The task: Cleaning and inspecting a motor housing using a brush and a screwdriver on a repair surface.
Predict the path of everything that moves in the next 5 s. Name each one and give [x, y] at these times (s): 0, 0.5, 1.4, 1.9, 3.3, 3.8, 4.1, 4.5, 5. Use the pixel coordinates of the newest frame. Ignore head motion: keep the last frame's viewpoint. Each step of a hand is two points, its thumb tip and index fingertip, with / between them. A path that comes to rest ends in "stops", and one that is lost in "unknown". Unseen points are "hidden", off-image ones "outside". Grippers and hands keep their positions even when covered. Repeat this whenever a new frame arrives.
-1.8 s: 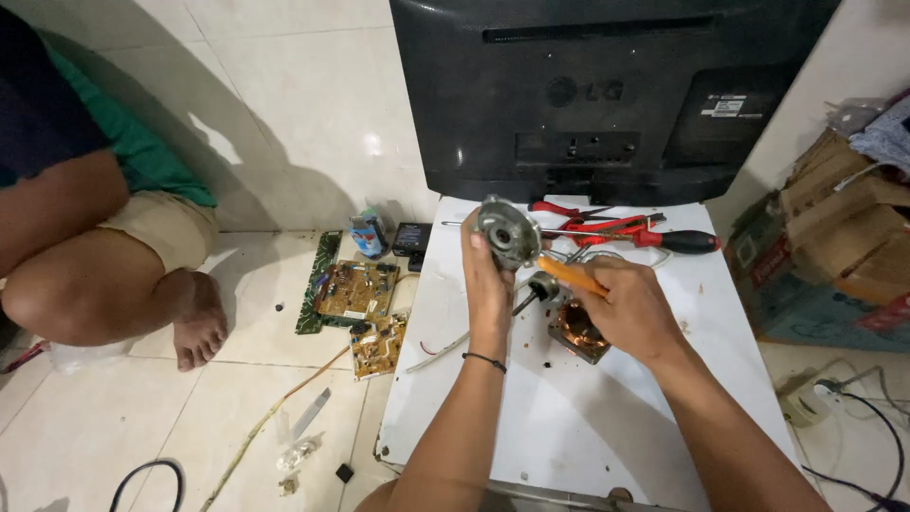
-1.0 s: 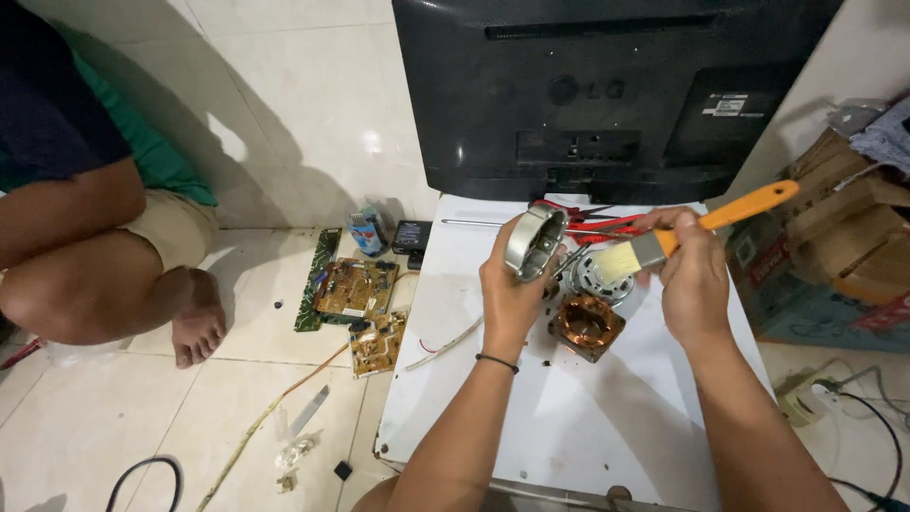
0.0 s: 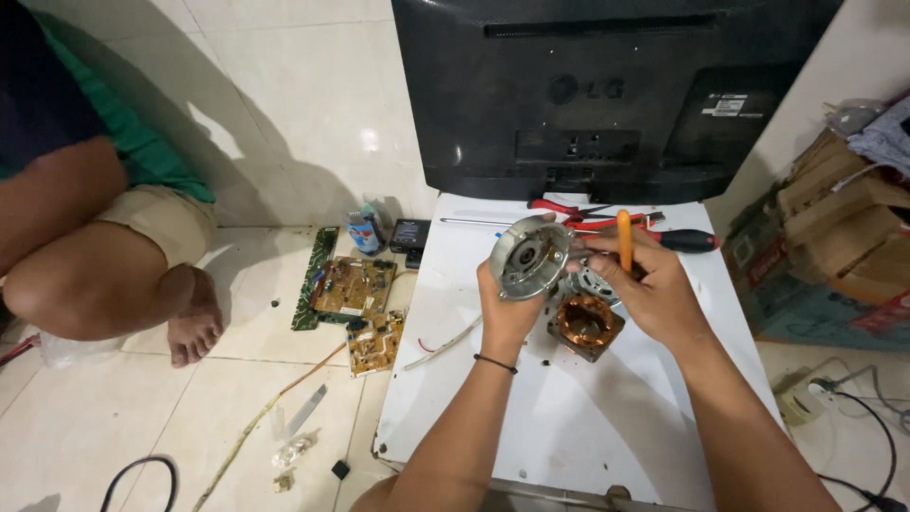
silver metal motor housing cover: [529, 257] [546, 269] [508, 244] [512, 243] [522, 240] [583, 189] [541, 213] [524, 193] [604, 228]
orange-handled paintbrush: [623, 249] [635, 258] [589, 288] [581, 274] [599, 288] [624, 261] [590, 280] [695, 258] [641, 275]
left hand: [574, 258]/[551, 224] [578, 264]/[564, 227] [493, 224]/[507, 230] [493, 226]/[498, 212] [505, 239]/[490, 209] [532, 231]/[531, 209] [576, 249]/[583, 259] [525, 233]/[534, 233] [575, 265]/[574, 263]
right hand: [587, 265]/[584, 244] [596, 267]/[595, 250] [559, 286]/[566, 269] [579, 280]/[568, 271] [584, 265]/[579, 244] [611, 247]/[609, 245] [576, 270]/[574, 260] [704, 218]/[647, 237] [599, 252]/[605, 260]

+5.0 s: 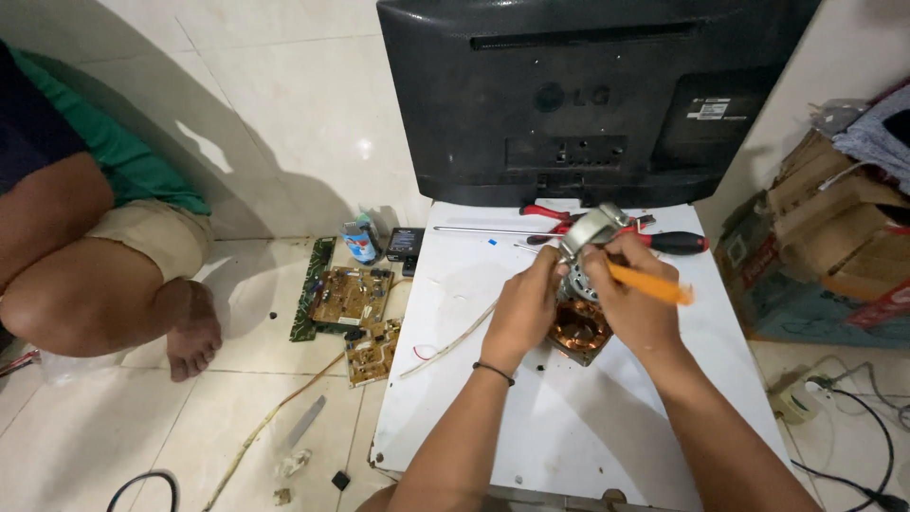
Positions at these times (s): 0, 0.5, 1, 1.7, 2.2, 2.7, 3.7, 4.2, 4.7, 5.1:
silver metal motor housing cover: [591, 230] [583, 225] [591, 232] [596, 233] [596, 234] [588, 231] [567, 246] [550, 256] [541, 242] [553, 247]
orange-handled paintbrush: [630, 276] [629, 268] [652, 264] [650, 267] [661, 259] [656, 261] [703, 243] [710, 243] [698, 248] [700, 257]
left hand: [564, 268]/[564, 267] [559, 261]/[559, 266] [570, 267]/[572, 271] [571, 268]/[569, 271] [569, 268]/[566, 264] [565, 266]/[563, 265] [555, 268]/[547, 288] [532, 271]/[534, 290] [537, 255]/[534, 282] [547, 271]/[540, 287]
right hand: [588, 254]/[594, 262] [601, 244]/[612, 250] [620, 225]/[636, 222] [597, 245]/[606, 239] [620, 240]/[628, 238] [625, 244]/[640, 245] [688, 215]/[664, 228] [690, 214]/[664, 236] [674, 221]/[648, 236] [655, 241]/[621, 219]

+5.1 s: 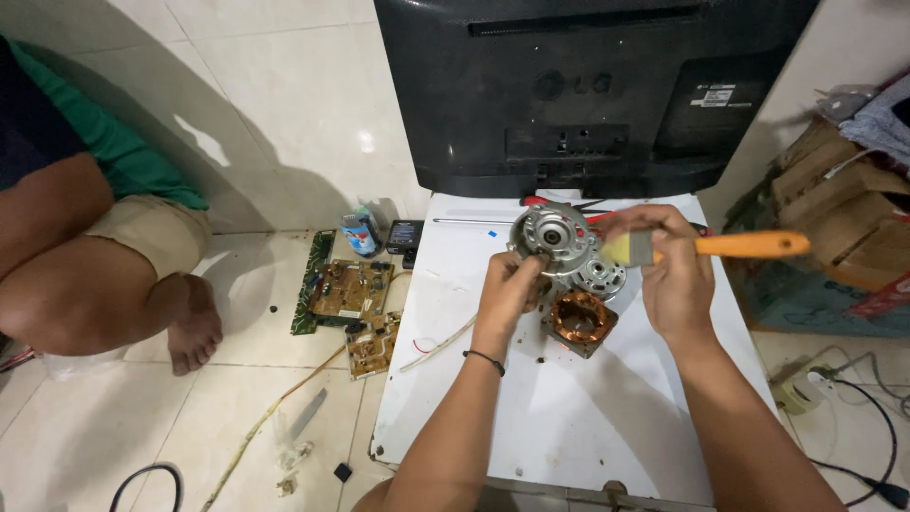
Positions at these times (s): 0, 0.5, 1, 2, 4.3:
silver metal motor housing cover: [552, 238] [565, 244] [563, 246] [490, 218] [535, 290]
orange-handled paintbrush: [700, 246] [647, 259] [641, 270] [671, 223] [616, 318]
left hand: [545, 262]/[538, 278] [543, 261]/[539, 283] [545, 264]/[534, 280] [450, 228]/[490, 220] [518, 303]/[514, 268]
right hand: [654, 230]/[620, 209] [588, 258]/[583, 239] [586, 257]/[579, 244] [653, 231]/[666, 240] [566, 284]/[566, 267]

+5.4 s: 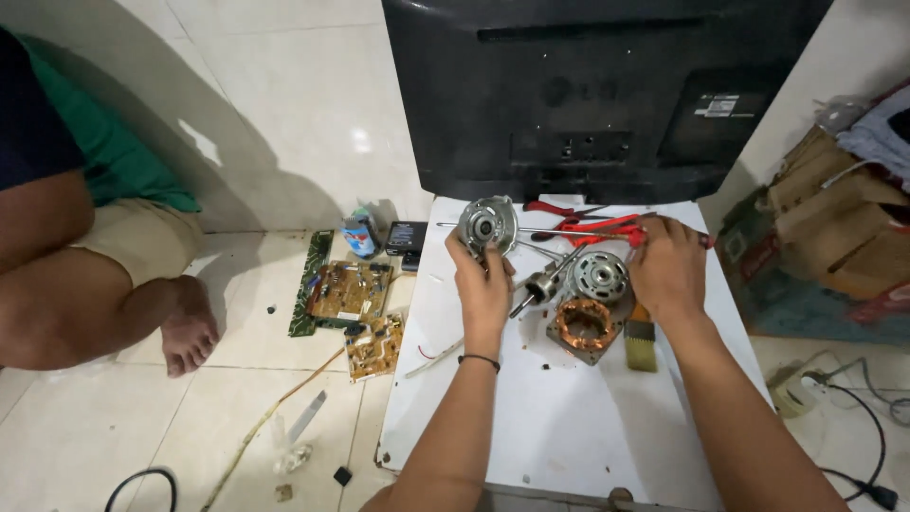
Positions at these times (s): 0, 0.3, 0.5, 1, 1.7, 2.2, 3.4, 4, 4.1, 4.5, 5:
silver metal motor housing cover: [488, 226] [501, 228] [498, 230] [510, 230] [518, 231] [535, 236] [561, 250] stops
red utility knife: [603, 226] [603, 226] [603, 226] [662, 172] [657, 258] [575, 264] [567, 273] [567, 275] [574, 267] [572, 270] [575, 263]
left hand: [488, 247]/[470, 228] [501, 247]/[482, 227] [497, 248]/[484, 229] [505, 260]/[494, 224] [501, 250]/[502, 219] [499, 244]/[521, 218] [536, 257]/[551, 234] stops
right hand: [644, 248]/[639, 220] [631, 239]/[620, 229] [634, 239]/[628, 232] [674, 186]/[672, 179] [672, 221]/[657, 217] [571, 276]/[570, 254] [574, 285]/[581, 271] [575, 283]/[577, 273] [575, 283]/[575, 274] [575, 283]/[575, 275] [575, 281]/[580, 268]

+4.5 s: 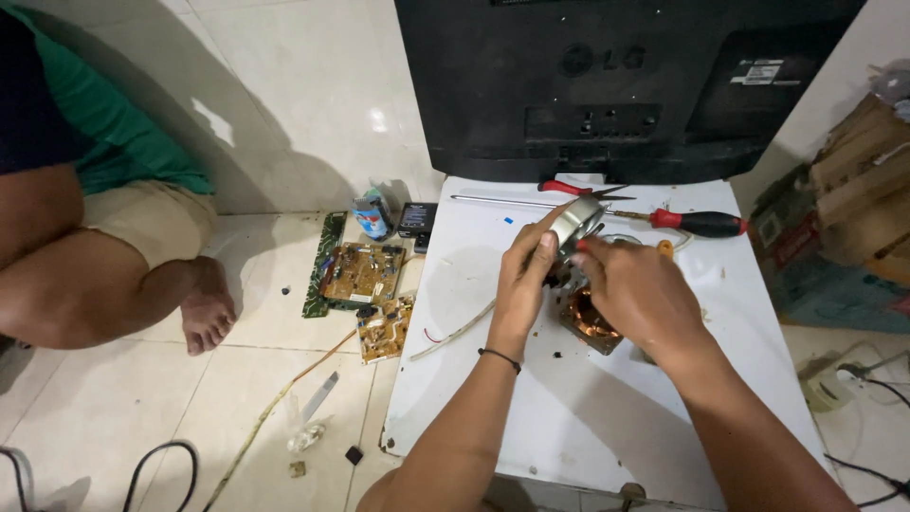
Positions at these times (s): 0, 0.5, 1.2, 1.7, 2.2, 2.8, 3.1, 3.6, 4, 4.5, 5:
silver metal motor housing cover: [574, 226] [571, 224] [572, 229] [573, 228] [574, 228] [571, 226] [573, 230] [568, 226] [521, 214] [524, 217] [552, 229]
red utility knife: [583, 246] [587, 239] [580, 249] [583, 247] [589, 240] [587, 239] [581, 251] [580, 249] [609, 261] [588, 251] [567, 248]
left hand: [548, 233]/[562, 208] [544, 232]/[560, 208] [545, 231]/[562, 208] [548, 231]/[562, 208] [547, 231]/[560, 209] [543, 230]/[559, 208] [545, 231]/[562, 210] [535, 227]/[556, 205] [465, 217]/[518, 217] [489, 221]/[525, 201] [522, 228]/[559, 200]
right hand: [586, 260]/[586, 251] [587, 258]/[592, 243] [584, 257]/[589, 249] [585, 258]/[588, 244] [586, 254]/[589, 239] [583, 260]/[584, 249] [585, 261]/[590, 250] [586, 258]/[591, 245] [603, 225]/[591, 215] [578, 254]/[571, 237] [571, 261]/[578, 255]

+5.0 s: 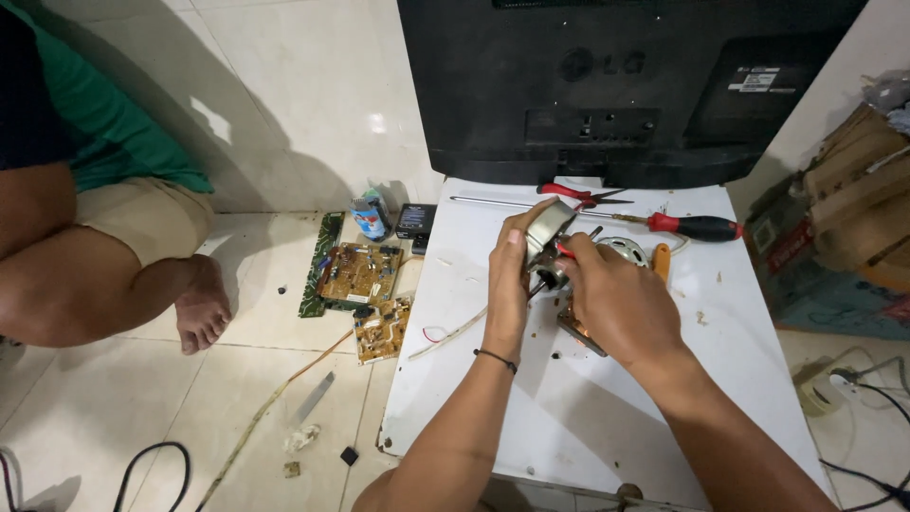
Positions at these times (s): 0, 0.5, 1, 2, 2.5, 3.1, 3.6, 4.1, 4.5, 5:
silver metal motor housing cover: [549, 230] [556, 236] [560, 237] [559, 238] [558, 239] [558, 237] [561, 237] [549, 234] [527, 230] [520, 225]
red utility knife: [564, 249] [561, 256] [570, 253] [568, 252] [561, 261] [562, 262] [576, 253] [564, 262] [588, 234] [588, 235]
left hand: [520, 229]/[556, 201] [532, 233]/[566, 204] [534, 233]/[566, 205] [531, 231]/[566, 211] [531, 231]/[565, 215] [531, 230]/[566, 210] [528, 228]/[563, 209] [518, 227]/[555, 214] [477, 202]/[532, 221] [473, 213]/[513, 205]
right hand: [568, 262]/[575, 257] [576, 267]/[576, 258] [576, 265]/[578, 260] [577, 266]/[574, 261] [574, 266]/[573, 262] [574, 267]/[578, 263] [577, 264]/[580, 259] [573, 266]/[576, 264] [587, 242]/[595, 235] [572, 241]/[588, 229]

